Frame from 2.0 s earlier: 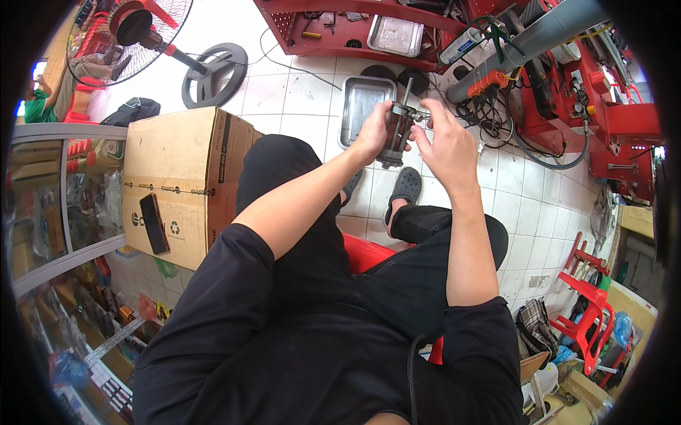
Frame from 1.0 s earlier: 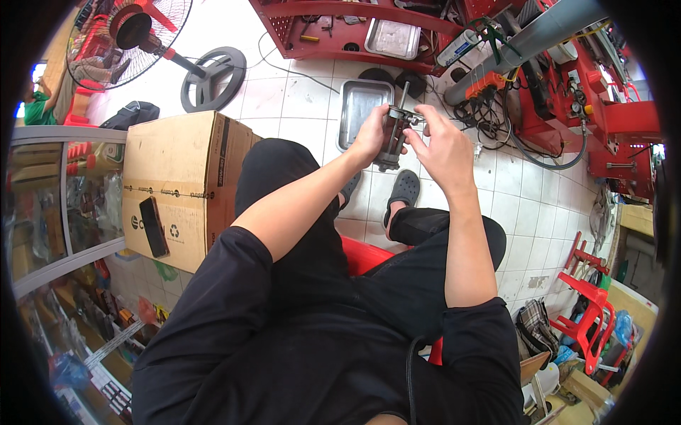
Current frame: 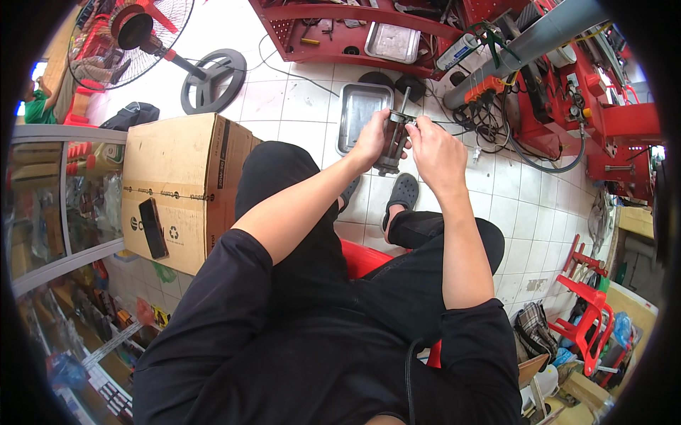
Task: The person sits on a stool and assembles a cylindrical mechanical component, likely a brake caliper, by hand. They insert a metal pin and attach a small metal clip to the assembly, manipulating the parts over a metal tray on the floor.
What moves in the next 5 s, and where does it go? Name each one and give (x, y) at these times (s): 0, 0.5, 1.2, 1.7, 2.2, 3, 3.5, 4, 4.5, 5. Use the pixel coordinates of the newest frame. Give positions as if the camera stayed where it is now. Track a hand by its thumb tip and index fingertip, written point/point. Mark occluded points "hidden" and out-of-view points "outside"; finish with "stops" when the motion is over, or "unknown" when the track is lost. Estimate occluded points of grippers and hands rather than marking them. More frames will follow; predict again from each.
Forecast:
cylindrical metal puller assembly: (394, 141) (394, 141) (397, 119) (414, 110) (427, 111) (431, 115) (426, 118) (426, 119) (427, 119) (419, 110)
left hand: (383, 108)/(406, 128) (387, 107)/(406, 126) (389, 95)/(399, 108) (354, 94)/(361, 106) (347, 152)/(346, 154) (349, 155)/(348, 156) (361, 149)/(358, 148) (366, 153)/(359, 154) (372, 149)/(365, 151) (380, 119)/(379, 130)
right hand: (410, 128)/(422, 135) (410, 127)/(421, 134) (383, 135)/(397, 114) (403, 116)/(405, 112) (413, 118)/(414, 116) (419, 120)/(418, 117) (412, 123)/(415, 120) (414, 124)/(414, 121) (414, 125)/(414, 121) (407, 116)/(408, 112)

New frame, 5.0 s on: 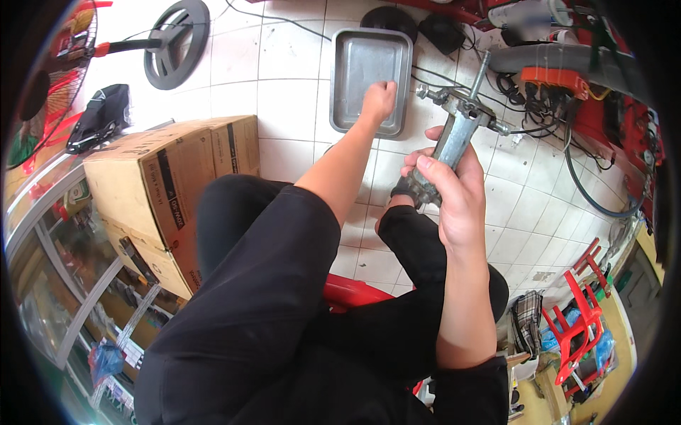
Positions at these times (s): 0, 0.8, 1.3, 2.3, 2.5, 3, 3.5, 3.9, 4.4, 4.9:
cylindrical metal puller assembly: (452, 143) (398, 318) (408, 290) (391, 272) (399, 266) (399, 275) (414, 278) (416, 285) (412, 286) (413, 278)
small L-shaped hex key: hidden (310, 338) (322, 314) hidden hidden hidden (344, 301) (349, 313) (355, 326) (356, 342)
small silver bolt: (371, 144) (321, 317) hidden hidden hidden hidden hidden hidden hidden hidden
left hand: (392, 84)/(390, 95) (334, 258)/(356, 276) (337, 251)/(365, 238) (350, 236)/(377, 230) (365, 256)/(386, 246) (373, 270)/(392, 260) (350, 241)/(366, 225) (342, 234)/(361, 230) (357, 263)/(374, 234) (355, 270)/(372, 255)
right hand: (427, 160)/(430, 136) (377, 324)/(381, 296) (394, 297)/(400, 273) (360, 271)/(373, 253) (368, 263)/(376, 252) (370, 273)/(378, 261) (382, 274)/(398, 264) (382, 281)/(396, 270) (377, 282)/(392, 272) (381, 273)/(394, 265)

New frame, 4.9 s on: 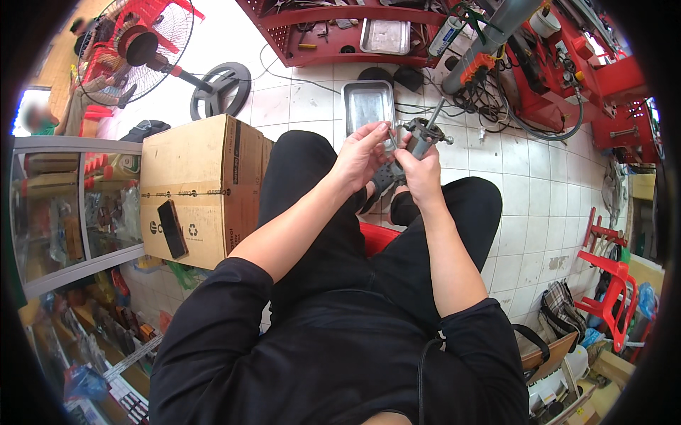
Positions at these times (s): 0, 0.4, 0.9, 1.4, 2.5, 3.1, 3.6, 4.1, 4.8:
left hand: (381, 126)/(388, 125) (384, 129)/(392, 126) (385, 127)/(391, 125) (383, 128)/(389, 125) (383, 124)/(388, 125) (384, 126)/(388, 126) (386, 125)/(390, 125) (385, 126)/(388, 128) (391, 142)/(399, 146)

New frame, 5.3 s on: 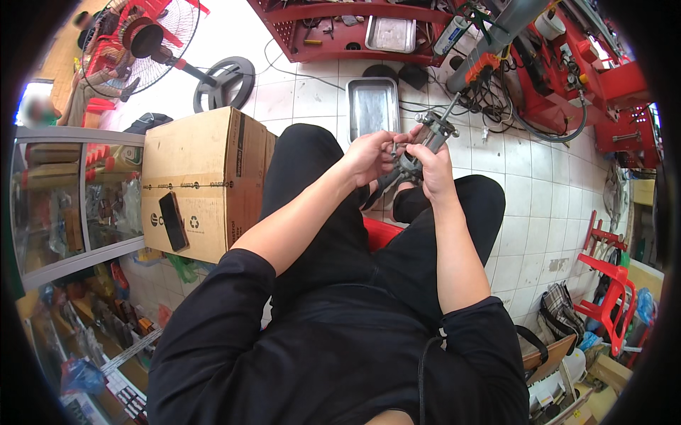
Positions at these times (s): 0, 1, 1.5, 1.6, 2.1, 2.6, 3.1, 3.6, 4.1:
cylindrical metal puller assembly: (429, 145) (444, 143) (442, 142) (441, 142) (440, 143) stops
small silver bolt: (394, 149) (406, 134) (403, 130) (401, 133) (399, 132) (397, 132) (396, 132) (396, 132) (404, 139)
right hand: (410, 146)/(411, 133) (429, 142)/(430, 126) (422, 144)/(421, 128) (422, 145)/(420, 128) (420, 146)/(418, 131) (418, 147)/(416, 134) (418, 146)/(416, 133) (414, 146)/(413, 136) (413, 137)/(416, 135)

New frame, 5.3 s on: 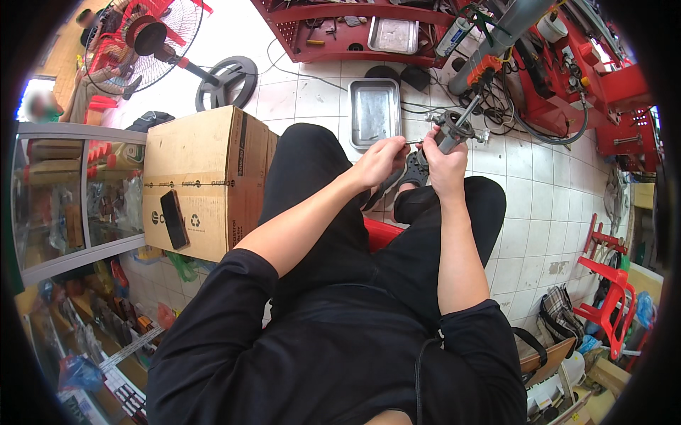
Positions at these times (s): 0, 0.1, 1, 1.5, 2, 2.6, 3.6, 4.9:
small silver bolt: (412, 143) (412, 143) (400, 130) (400, 131) (400, 130) (399, 130) (407, 139) (411, 134)
left hand: (403, 138)/(401, 156) (403, 139)/(400, 157) (392, 130)/(388, 148) (393, 130)/(386, 148) (393, 131)/(388, 148) (393, 131)/(389, 149) (396, 130)/(402, 144) (395, 125)/(406, 143)
right hand: (427, 134)/(427, 136) (427, 135)/(427, 136) (422, 145)/(420, 132) (418, 146)/(418, 134) (417, 145)/(416, 135) (415, 145)/(416, 135) (417, 138)/(422, 132) (425, 134)/(431, 128)

